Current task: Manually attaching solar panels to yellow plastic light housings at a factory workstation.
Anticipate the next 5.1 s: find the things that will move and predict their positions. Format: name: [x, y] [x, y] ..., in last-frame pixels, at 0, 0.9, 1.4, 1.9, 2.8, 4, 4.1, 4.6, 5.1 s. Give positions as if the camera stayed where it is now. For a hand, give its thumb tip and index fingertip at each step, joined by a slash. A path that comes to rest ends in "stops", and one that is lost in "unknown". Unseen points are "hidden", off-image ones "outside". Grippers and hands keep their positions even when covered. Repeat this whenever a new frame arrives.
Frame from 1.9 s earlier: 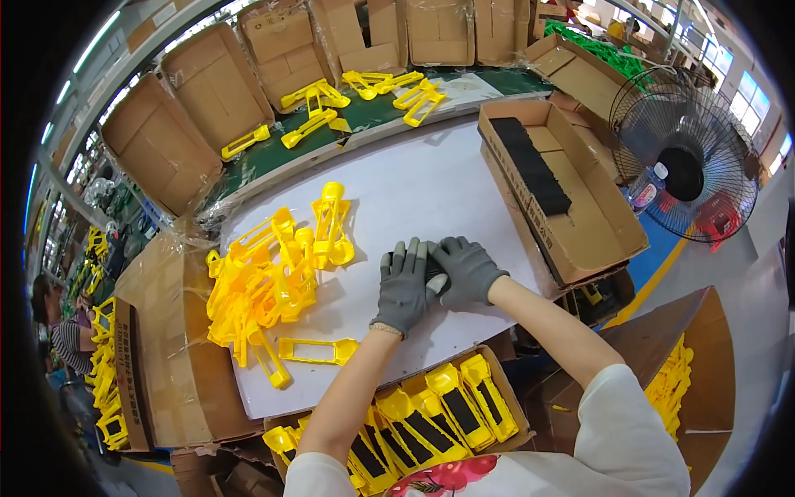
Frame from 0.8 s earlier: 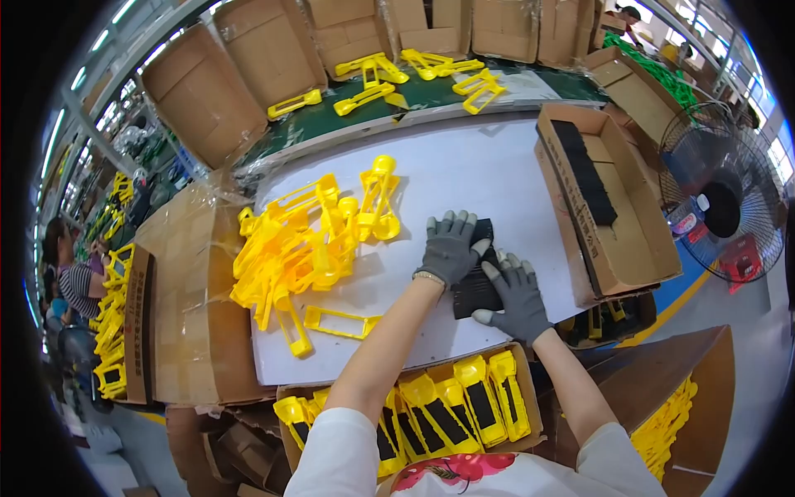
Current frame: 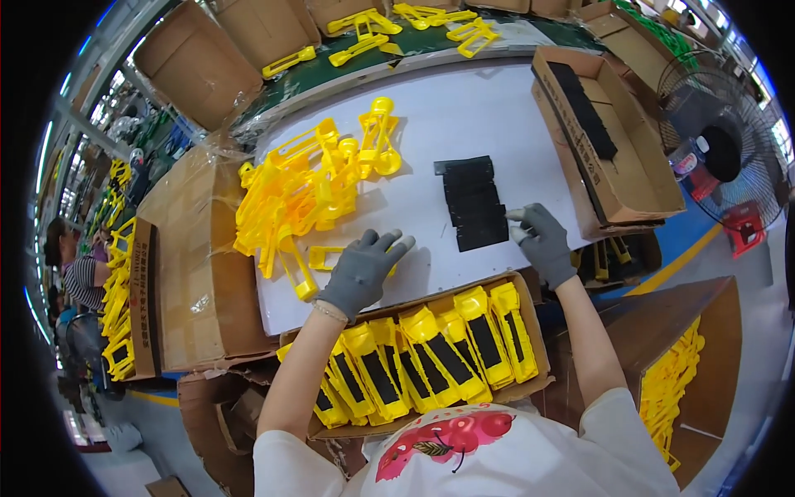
yellow plastic light housing: [344, 260] [342, 282] [388, 320] [417, 331] [405, 379] [411, 362] stops
yellow plastic light housing: hidden hidden hidden hidden hidden [275, 201] [270, 211] [405, 298] [440, 313]
black solar panel: hidden [490, 238] [406, 330] [423, 340] [410, 383] [415, 367] stops
black solar panel: hidden hidden hidden hidden hidden hidden [481, 243] [461, 294] [447, 320]
left hand: [381, 267]/[408, 243] [348, 294]/[348, 275] [377, 330]/[386, 315] [399, 346]/[404, 328] [396, 365]/[381, 321] [272, 221]/[268, 212] [254, 231]/[254, 214] [370, 319]/[377, 301] [404, 334]/[414, 321]
right hand: [515, 231]/[513, 216] [513, 236]/[516, 233] [457, 312]/[456, 307] [452, 325]/[459, 313] [453, 413]/[465, 392] [501, 241]/[502, 227] [501, 243]/[501, 228] [483, 291]/[484, 280] [468, 312]/[473, 301]

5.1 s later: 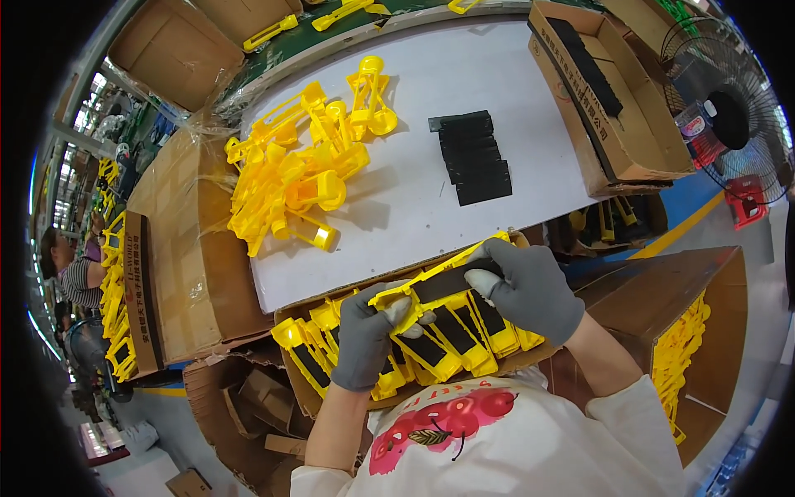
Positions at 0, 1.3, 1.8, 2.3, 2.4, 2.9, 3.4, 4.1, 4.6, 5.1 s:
yellow plastic light housing: [441, 276] [526, 292] stops
yellow plastic light housing: hidden hidden hidden [260, 152] [231, 165] [403, 264] [453, 277] [471, 322] [484, 307] [493, 319]
black solar panel: [450, 283] [527, 304] stops
black solar panel: hidden hidden hidden [481, 197] [477, 198] [469, 262] [458, 288] [472, 329] [485, 323] [497, 324]
left hand: [404, 302]/[413, 286] [522, 279]/[516, 234] [293, 172]/[291, 147] [246, 172]/[239, 140] [210, 194]/[197, 178] [371, 290]/[379, 273] [415, 305]/[421, 283] [452, 326]/[456, 313] [474, 302]/[464, 255] [259, 209]/[268, 180]
right hand: [472, 274]/[477, 262] [532, 332]/[549, 290] [536, 278]/[541, 253] [502, 198]/[499, 178] [501, 199]/[499, 180] [501, 249]/[499, 238] [481, 279]/[484, 265] [504, 330]/[516, 317] [535, 296]/[541, 275] [500, 201]/[500, 178]

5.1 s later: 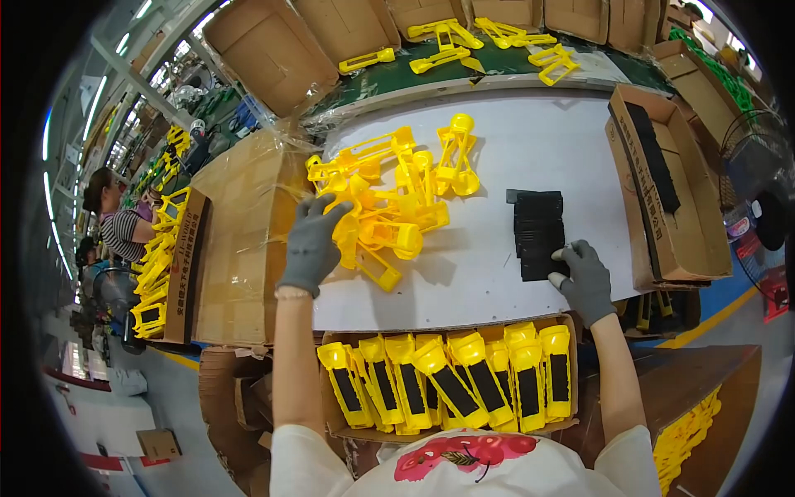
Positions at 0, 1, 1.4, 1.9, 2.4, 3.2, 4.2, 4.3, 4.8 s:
yellow plastic light housing: [340, 224] [381, 276] [489, 323] [514, 352] [519, 361] [560, 371] [566, 377] stops
yellow plastic light housing: hidden hidden hidden hidden hidden hidden [334, 228] [353, 234] [360, 217]
black solar panel: [544, 273] [551, 282] [536, 342] [529, 366] [535, 371] [562, 378] [574, 378] stops
left hand: [334, 234]/[350, 210] [335, 291]/[340, 273] [447, 334]/[453, 316] [466, 357]/[477, 338] [477, 372]/[482, 354] [452, 307]/[452, 276] [298, 238]/[308, 218] [323, 253]/[331, 236] [347, 238]/[354, 220]
right hand: [555, 278]/[559, 257] [560, 288]/[571, 274] [552, 317]/[557, 304] [539, 344]/[545, 335] [540, 352]/[558, 323] [544, 412]/[565, 387] [535, 282]/[538, 263] [536, 283]/[539, 263] [533, 284]/[535, 270]

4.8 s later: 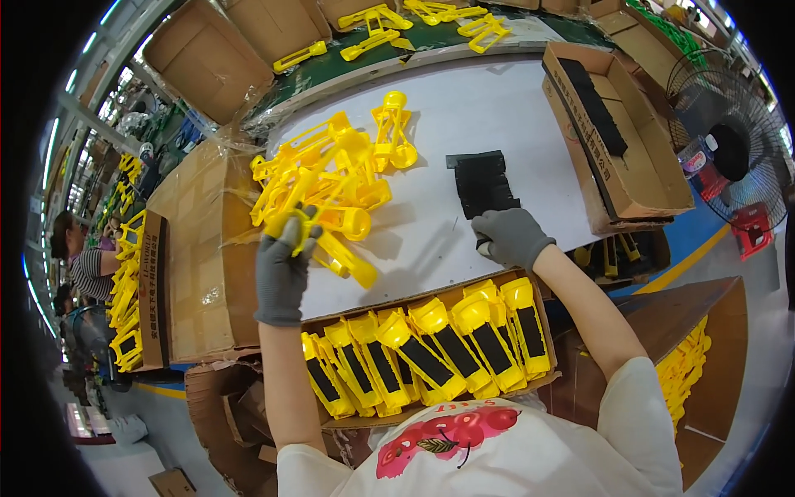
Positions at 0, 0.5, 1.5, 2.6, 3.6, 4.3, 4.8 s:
yellow plastic light housing: [304, 205] [444, 280] [476, 337] [515, 321] stops
yellow plastic light housing: [344, 260] [361, 280] [361, 280] [351, 285] [454, 302] [464, 330] [459, 352]
black solar panel: [487, 224] [467, 296] [479, 344] [517, 331] stops
black solar panel: hidden hidden hidden [494, 220] [464, 306] [469, 340] [473, 356]
left hand: [292, 225]/[297, 208] [406, 303]/[412, 285] [457, 346]/[463, 333] [375, 277]/[401, 263] [418, 320]/[427, 304] [444, 341]/[448, 323] [434, 339]/[401, 277]
right hand: [486, 244]/[486, 230] [494, 286]/[489, 267] [502, 350]/[516, 335] [517, 225]/[519, 206] [490, 305]/[494, 293] [500, 331]/[503, 311] [502, 360]/[500, 361]

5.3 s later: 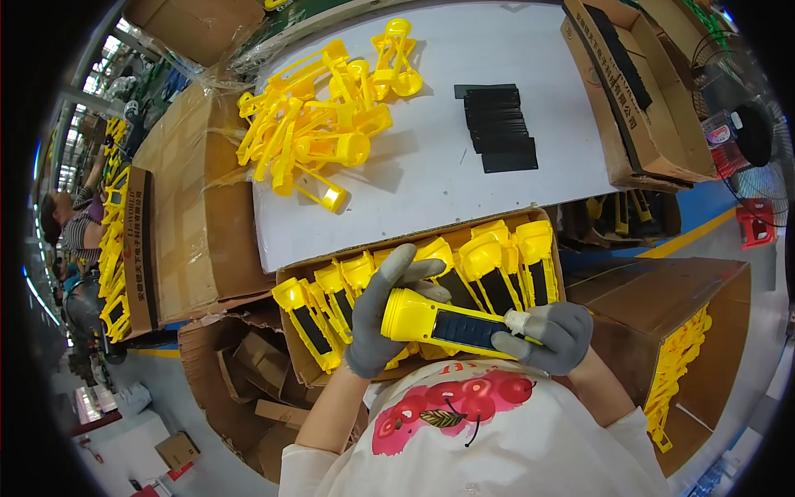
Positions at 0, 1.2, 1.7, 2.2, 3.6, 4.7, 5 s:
yellow plastic light housing: [457, 326] [472, 315] [489, 315] [492, 320] [403, 359] [425, 367] [468, 319]
black solar panel: [470, 331] [484, 328] [506, 330] [508, 334] [421, 353] [444, 363] [454, 363]
left hand: [436, 318]/[410, 249] [400, 256]/[405, 228] [437, 259]/[459, 248] [441, 260]/[465, 251] [409, 320]/[443, 239] [429, 327]/[434, 272] [446, 327]/[454, 307]
right hand: [508, 335]/[497, 340] [520, 358]/[509, 367] [534, 369]/[526, 372] [535, 375]/[526, 381] [436, 403]/[414, 397] [475, 406]/[460, 401] [518, 317]/[516, 296]

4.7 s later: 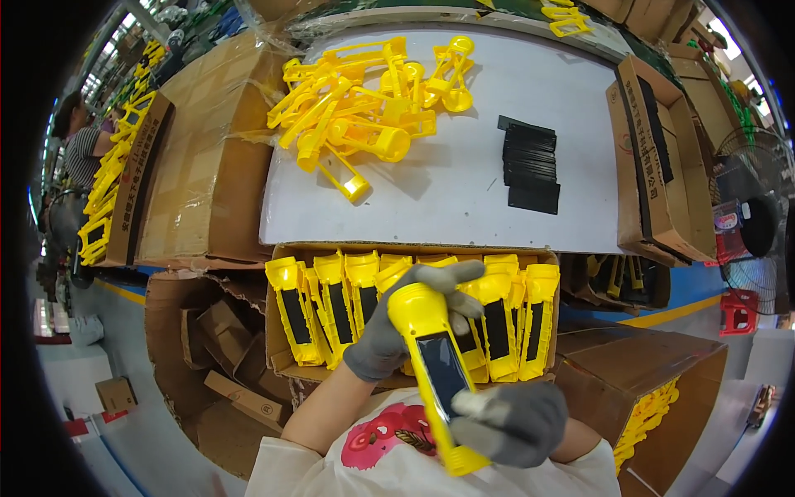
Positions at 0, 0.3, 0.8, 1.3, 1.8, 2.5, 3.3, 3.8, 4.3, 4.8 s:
yellow plastic light housing: [439, 375] [473, 338] [439, 380] [441, 382] [438, 369] [418, 297] [525, 482] hidden hidden hidden
black solar panel: [445, 376] [444, 381] [444, 384] [446, 386] [438, 371] [548, 353] [541, 342] [537, 336] [425, 273] [387, 280]
left hand: [439, 337]/[453, 284] [445, 343]/[457, 325] [421, 382]/[423, 372] [423, 389]/[425, 373] [401, 367]/[406, 357] [384, 298]/[388, 298] [518, 356]/[520, 336] [521, 354]/[511, 346] [414, 305]/[418, 299] [376, 313]/[388, 310]
right hand: [465, 427]/[455, 417] [518, 348]/[521, 327] [470, 383]/[481, 371] [466, 385]/[481, 376] [491, 393]/[486, 341] [551, 361]/[553, 337] [549, 496]/[552, 482] outside [509, 455]/[509, 444] [485, 247]/[493, 219]

